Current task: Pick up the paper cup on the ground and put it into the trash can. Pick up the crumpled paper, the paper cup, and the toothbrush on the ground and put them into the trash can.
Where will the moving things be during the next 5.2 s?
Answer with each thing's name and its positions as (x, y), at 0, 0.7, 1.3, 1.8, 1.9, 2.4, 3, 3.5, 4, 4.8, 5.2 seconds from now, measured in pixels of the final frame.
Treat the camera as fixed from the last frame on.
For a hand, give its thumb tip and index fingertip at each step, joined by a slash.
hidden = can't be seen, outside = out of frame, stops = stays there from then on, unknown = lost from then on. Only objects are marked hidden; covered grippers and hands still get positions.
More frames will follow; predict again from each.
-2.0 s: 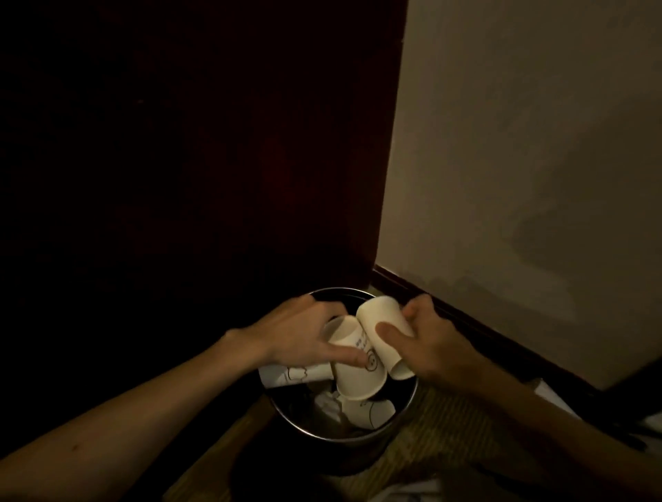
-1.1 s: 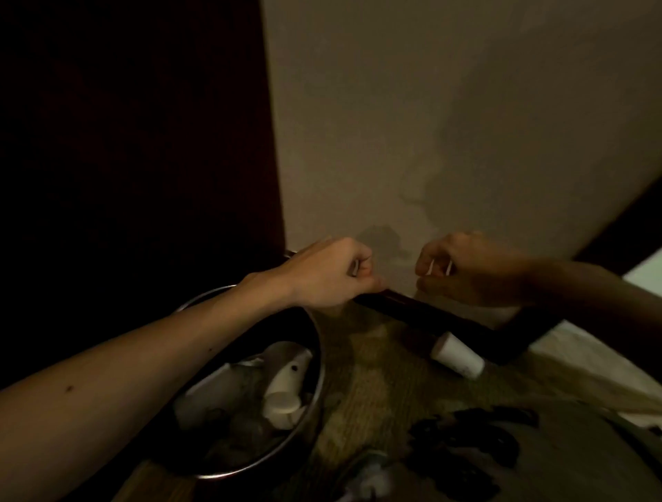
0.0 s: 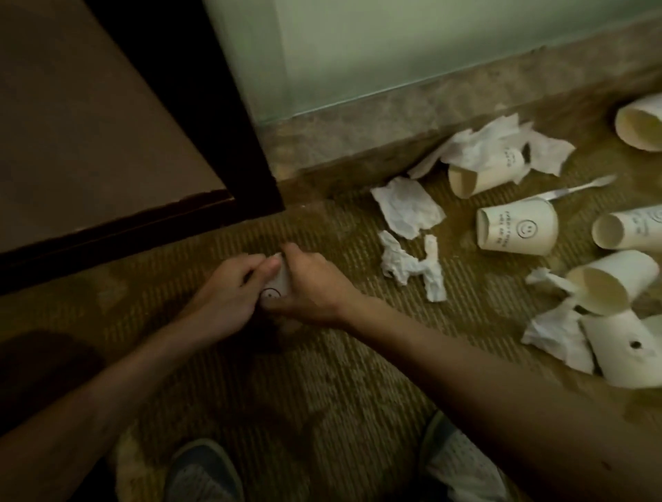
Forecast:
smiley-face paper cup: (273, 284) (464, 370) (457, 401) (448, 372) (442, 376) (435, 346) (368, 321) outside hidden outside hidden
paper cup with dog drawing: hidden (630, 485) (592, 438) (512, 330) (518, 341) (503, 307) (437, 300) (6, 299) hidden outside hidden
smiley-face paper cup: (517, 227) (517, 227) (517, 227) (517, 227) (517, 227) (517, 227) (472, 248) (181, 158) hidden outside hidden
left hand: (276, 258)/(277, 285) (520, 345)/(468, 319) (533, 394)/(480, 360) (511, 376)/(468, 273) (510, 382)/(486, 313) (488, 311)/(468, 315) (433, 287)/(412, 296) (51, 244)/(75, 248) unknown
right hand: (259, 301)/(277, 258) (511, 376)/(482, 336) (567, 451)/(538, 389) (505, 302)/(468, 315) (490, 308)/(459, 318) (544, 225)/(598, 217) (482, 234)/(488, 214) (176, 82)/(214, 120) unknown

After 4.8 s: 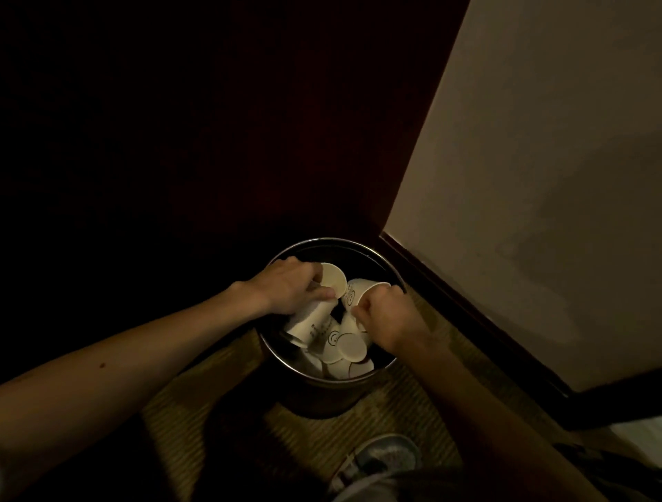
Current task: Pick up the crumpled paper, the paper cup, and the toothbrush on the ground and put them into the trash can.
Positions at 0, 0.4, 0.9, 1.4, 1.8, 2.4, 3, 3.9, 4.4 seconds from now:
smiley-face paper cup: (309, 320) (346, 363) hidden hidden hidden hidden hidden hidden hidden
paper cup with dog drawing: (329, 282) (342, 286) hidden hidden hidden hidden hidden hidden hidden
smiley-face paper cup: (361, 296) (387, 312) hidden hidden hidden hidden hidden hidden hidden
left hand: (337, 291)/(318, 282) (415, 241)/(381, 239) outside/(648, 443) outside outside outside outside outside outside
right hand: (353, 304)/(366, 315) (424, 306)/(437, 301) outside outside outside outside outside outside outside

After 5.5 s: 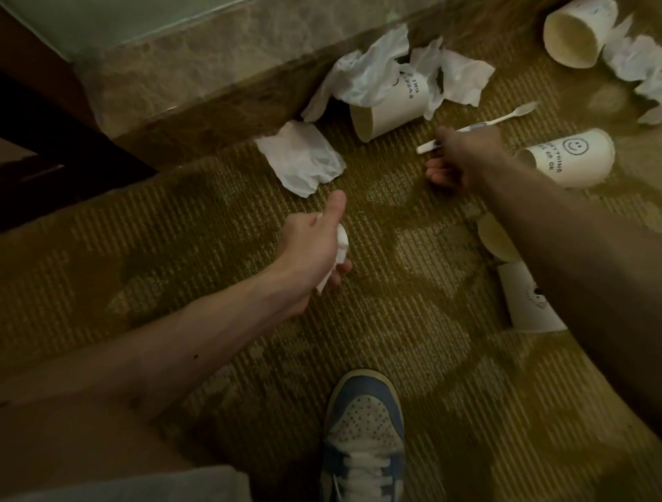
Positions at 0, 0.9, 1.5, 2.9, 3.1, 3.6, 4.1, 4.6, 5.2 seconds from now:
white and grey toothbrush: (478, 126) (318, 180) (306, 171) (242, 182) (237, 187) (290, 199) (283, 174) (255, 161) (249, 177)
crumpled white tissue: (461, 78) (461, 78) (441, 75) (271, 192) (264, 197) (279, 183) (271, 162) (243, 151) (241, 170)
flat wrinkled white tissue: (301, 157) (301, 157) (301, 157) (301, 157) (292, 156) (306, 204) (311, 180) (285, 163) (269, 187)
long crumpled white tissue: (361, 72) (361, 72) (361, 72) (361, 72) (361, 72) (361, 72) (361, 72) (330, 111) (282, 159)
left hand: (339, 194)/(346, 233) (342, 155)/(336, 203) (327, 147)/(327, 188) (269, 162)/(261, 163) (261, 165)/(258, 168) (311, 160)/(318, 180) (291, 143)/(306, 169) (267, 129)/(283, 147) (295, 154)/(284, 167)
right hand: (438, 128)/(434, 148) (345, 216)/(343, 230) (430, 94)/(449, 73) (312, 167)/(312, 150) (305, 180)/(309, 166) (300, 211)/(292, 212) (351, 91)/(390, 39) (344, 136)/(346, 137) (296, 203)/(285, 199)

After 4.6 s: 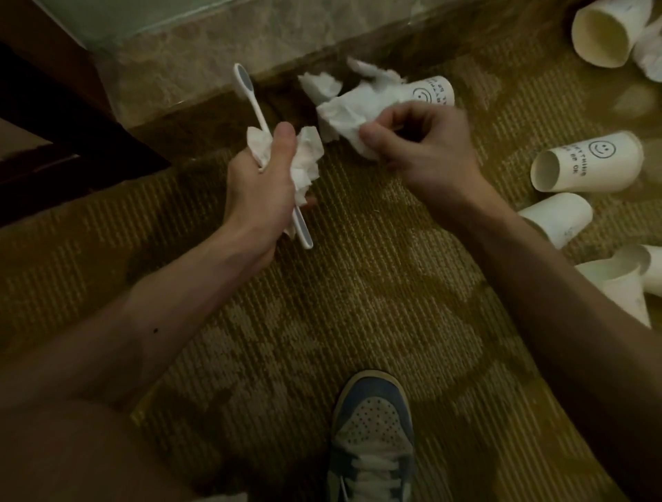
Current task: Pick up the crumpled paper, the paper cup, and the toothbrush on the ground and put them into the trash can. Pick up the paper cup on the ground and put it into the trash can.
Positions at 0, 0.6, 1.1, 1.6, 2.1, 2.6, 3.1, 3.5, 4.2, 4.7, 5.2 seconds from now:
white and grey toothbrush: (273, 156) (266, 173) (216, 160) (285, 175) (302, 173) (129, 34) hidden hidden outside hidden hidden
crumpled white tissue: (261, 146) (258, 166) (207, 161) (275, 171) (298, 174) outside hidden hidden hidden hidden hidden
flat wrinkled white tissue: (304, 159) (287, 184) (272, 188) (309, 213) (332, 217) (170, 143) hidden hidden outside hidden hidden
long crumpled white tissue: (352, 107) (300, 155) (288, 158) (313, 173) (322, 174) (140, 16) hidden hidden outside hidden hidden
smiley-face paper cup: (425, 96) (425, 96) (425, 96) (425, 96) (420, 165) (184, 84) hidden hidden hidden hidden hidden
left hand: (286, 123)/(302, 142) (313, 150)/(301, 163) (259, 143)/(238, 148) (325, 171)/(316, 170) (341, 169)/(332, 182) (209, 15)/(213, 54) unknown
right hand: (365, 133)/(367, 134) (313, 201)/(302, 197) (301, 151)/(308, 152) (322, 208)/(310, 210) (395, 170)/(425, 126) (228, 154)/(273, 106) unknown

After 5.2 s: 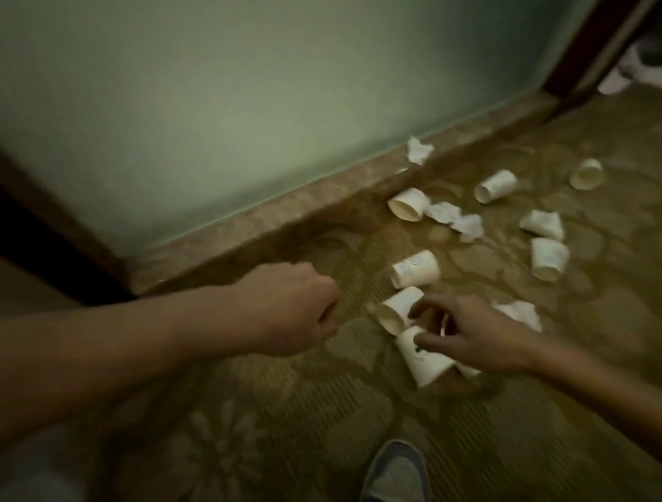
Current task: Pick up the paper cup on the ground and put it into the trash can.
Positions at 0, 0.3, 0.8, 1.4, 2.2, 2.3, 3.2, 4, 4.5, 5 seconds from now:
paper cup with dog drawing: (424, 357) (424, 357) (430, 368) (426, 329) (438, 302) (439, 302) (198, 172) hidden hidden hidden
paper cup with cartoon drawing: (457, 340) (457, 340) (459, 343) (459, 345) (453, 343) (454, 344) (204, 258) hidden hidden hidden
paper cup with dog drawing: (488, 323) (488, 323) (488, 323) (488, 323) (488, 323) (485, 321) (266, 228) hidden hidden hidden
left hand: (346, 314)/(316, 311) (421, 346)/(420, 335) (415, 363)/(442, 335) (449, 346)/(427, 328) (460, 314)/(443, 313) (462, 315)/(445, 313) (222, 202)/(215, 205) unknown
right hand: (408, 338)/(403, 321) (458, 356)/(457, 331) (451, 357)/(463, 327) (455, 349)/(466, 326) (476, 319)/(508, 296) (467, 324)/(500, 303) (278, 190)/(269, 222) unknown

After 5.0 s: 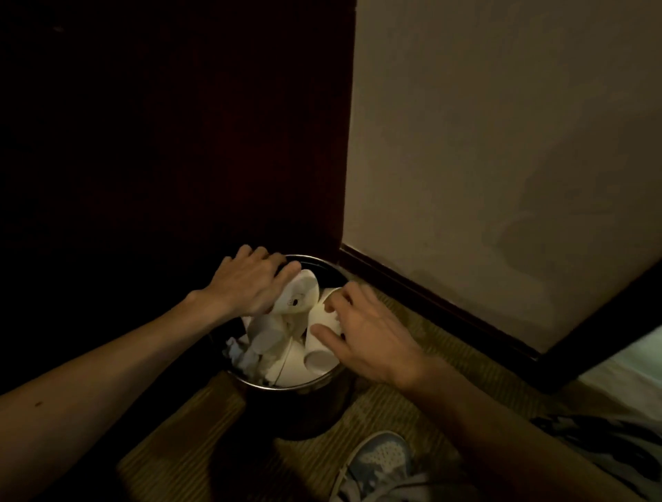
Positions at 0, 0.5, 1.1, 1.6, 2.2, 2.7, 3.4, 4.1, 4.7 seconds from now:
paper cup with dog drawing: (324, 334) (338, 330) stops
left hand: (288, 275)/(289, 260) outside outside outside outside outside outside outside outside
right hand: (310, 324)/(323, 306) outside outside outside outside outside outside outside outside

